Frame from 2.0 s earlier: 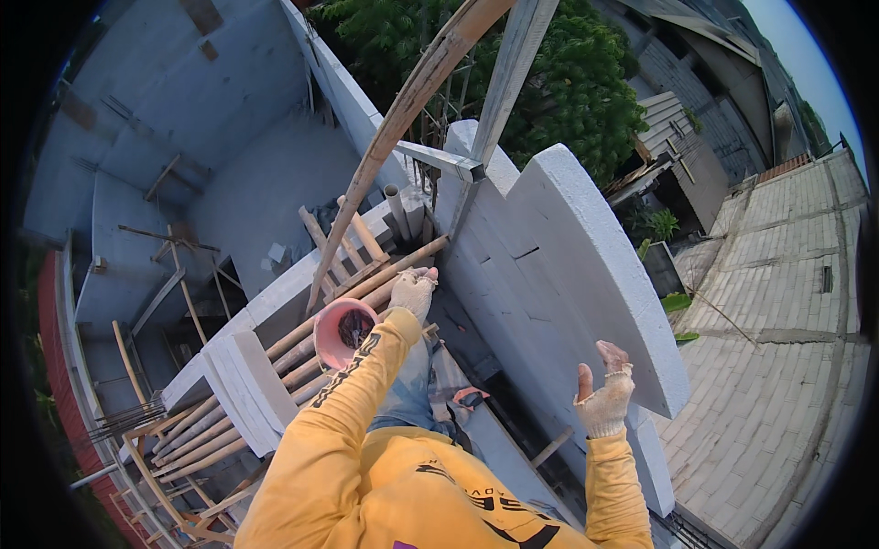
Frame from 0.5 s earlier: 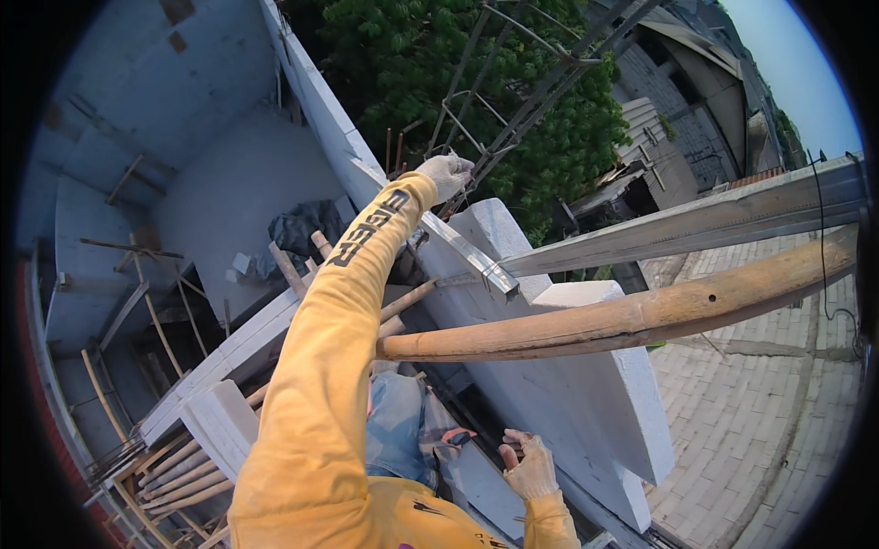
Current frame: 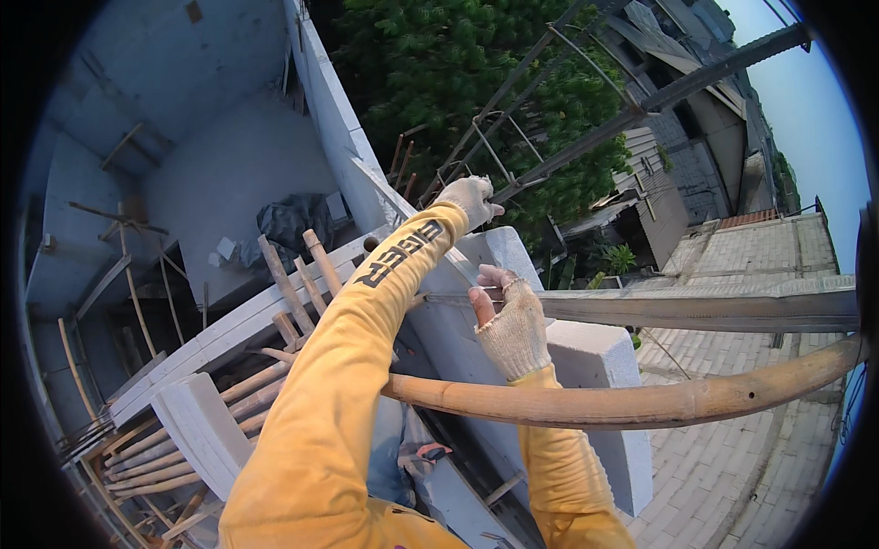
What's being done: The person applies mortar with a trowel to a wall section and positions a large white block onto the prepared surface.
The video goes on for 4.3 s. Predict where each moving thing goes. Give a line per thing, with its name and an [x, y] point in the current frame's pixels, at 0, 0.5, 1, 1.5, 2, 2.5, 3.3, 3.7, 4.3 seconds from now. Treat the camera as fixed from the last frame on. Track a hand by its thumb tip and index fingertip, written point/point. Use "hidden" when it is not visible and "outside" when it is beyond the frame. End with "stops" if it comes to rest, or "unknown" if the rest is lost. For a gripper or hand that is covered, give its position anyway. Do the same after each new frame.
thin string line: hidden [493, 205] [491, 202] [493, 202] [488, 221] [476, 226] [486, 204] [482, 235] [491, 310]
left hand: [501, 211]/[484, 200] [489, 211]/[485, 205] [491, 194]/[483, 211] [480, 203]/[478, 205] [473, 192]/[478, 198] [463, 209]/[466, 200] [483, 198]/[480, 193] [466, 189]/[475, 195] [459, 165]/[470, 179]
right hand: [475, 293]/[486, 270] [503, 192]/[495, 191] [503, 200]/[503, 194] [507, 193]/[506, 182] [510, 211]/[511, 211] [496, 215]/[489, 219] [496, 205]/[499, 195] [491, 258]/[515, 234] [511, 406]/[521, 388]

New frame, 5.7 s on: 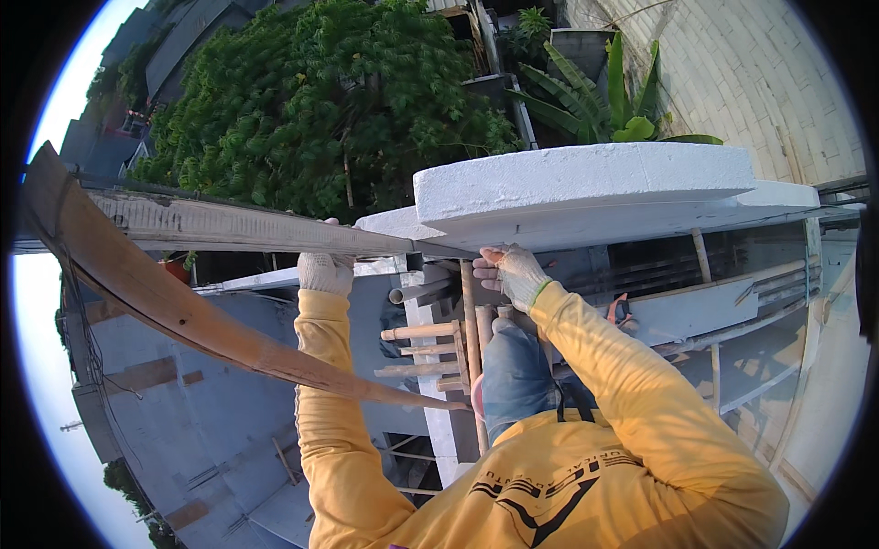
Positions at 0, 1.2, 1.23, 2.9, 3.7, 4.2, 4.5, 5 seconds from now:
thin string line: [446, 248] [510, 273] [516, 273] [584, 257] [544, 213] [547, 216] [521, 225] [487, 244]
left hand: [314, 225]/[324, 223] [284, 265]/[288, 254] [286, 263]/[287, 253] [265, 309]/[269, 305] [242, 321]/[251, 317] [242, 326]/[253, 321] [251, 325]/[263, 318] [250, 298]/[264, 296]
right hand: [486, 250]/[482, 254] [672, 304]/[667, 301] [675, 307]/[669, 303] [730, 238]/[739, 216] [677, 216]/[682, 191] [680, 213]/[685, 191] [688, 220]/[698, 192] [709, 281]/[722, 245]

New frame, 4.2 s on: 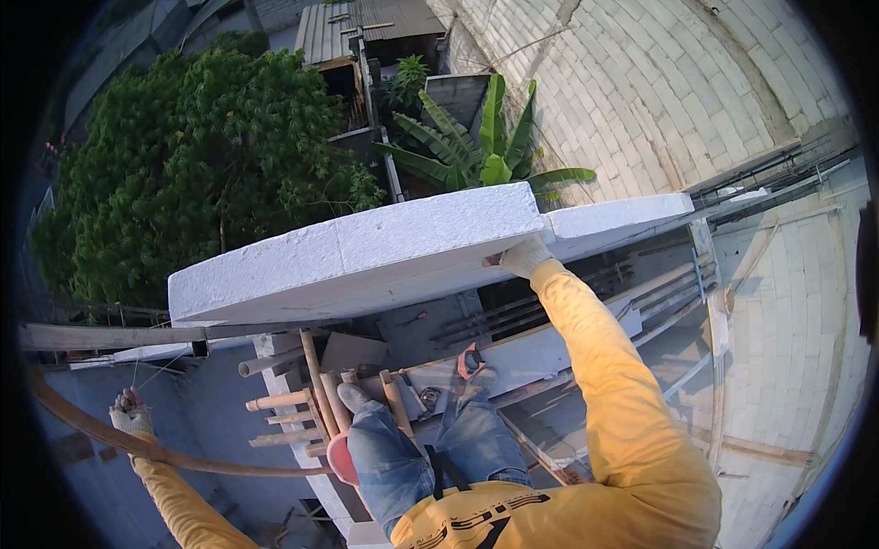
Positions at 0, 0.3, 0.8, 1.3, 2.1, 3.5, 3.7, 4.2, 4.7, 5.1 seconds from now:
thin string line: [323, 292] [288, 306] [282, 322] [148, 341] [153, 337] [200, 383] [157, 395] [149, 401] [174, 417] [187, 406]
left hand: [112, 399]/[118, 395] [115, 399]/[122, 393] [110, 375]/[118, 374] [102, 366]/[106, 362] [119, 353]/[120, 357] [154, 393]/[157, 391] [149, 398]/[151, 390] [160, 405]/[164, 402] [132, 388]/[172, 401] [109, 394]/[140, 375]
right hand: [486, 262]/[494, 237] [498, 267]/[511, 235] [535, 328]/[547, 286] [534, 348]/[545, 312] [539, 359]/[551, 324] [232, 403]/[225, 383] [162, 403]/[148, 389] [163, 412]/[153, 403] [216, 461]/[208, 447] [241, 428]/[227, 420]

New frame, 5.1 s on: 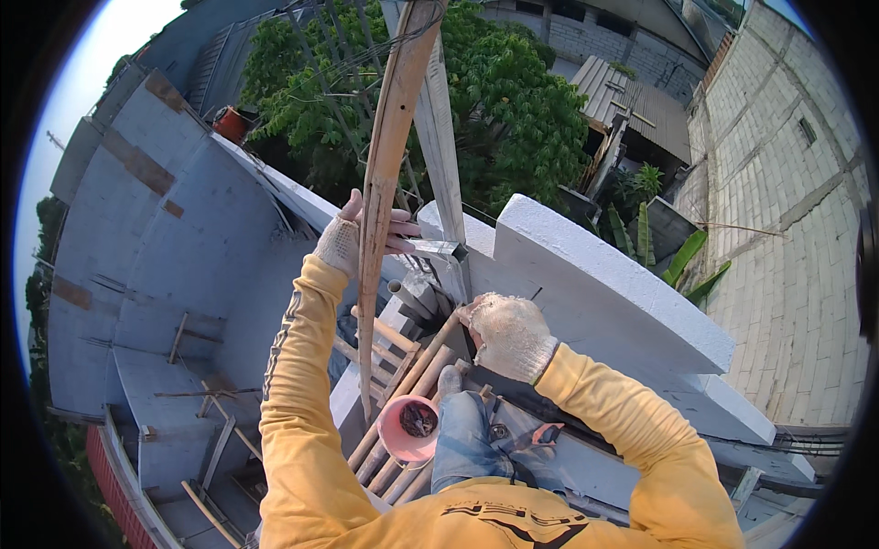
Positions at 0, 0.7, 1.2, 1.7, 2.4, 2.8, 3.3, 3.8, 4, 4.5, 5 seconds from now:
thin string line: [442, 281] hidden hidden hidden [452, 221] [431, 161] [407, 145] [418, 196] [421, 190] [431, 183] [449, 157]
left hand: [352, 192]/[403, 217] [411, 157]/[425, 172] [469, 131]/[480, 125] [429, 181]/[445, 187] [430, 217]/[434, 213] [399, 156]/[411, 152] [374, 143]/[388, 144] [406, 183]/[413, 183] [422, 197]/[428, 192] [436, 197]/[437, 189] [431, 162]/[426, 153]
right hand: [480, 339]/[472, 322] [572, 119]/[574, 120] [474, 98]/[466, 97] [524, 148]/[528, 146] [463, 223]/[462, 227] [455, 153]/[455, 160] [428, 143]/[435, 150] [444, 201]/[451, 195] [428, 202]/[438, 197] [443, 189]/[452, 183] [468, 152]/[469, 156]

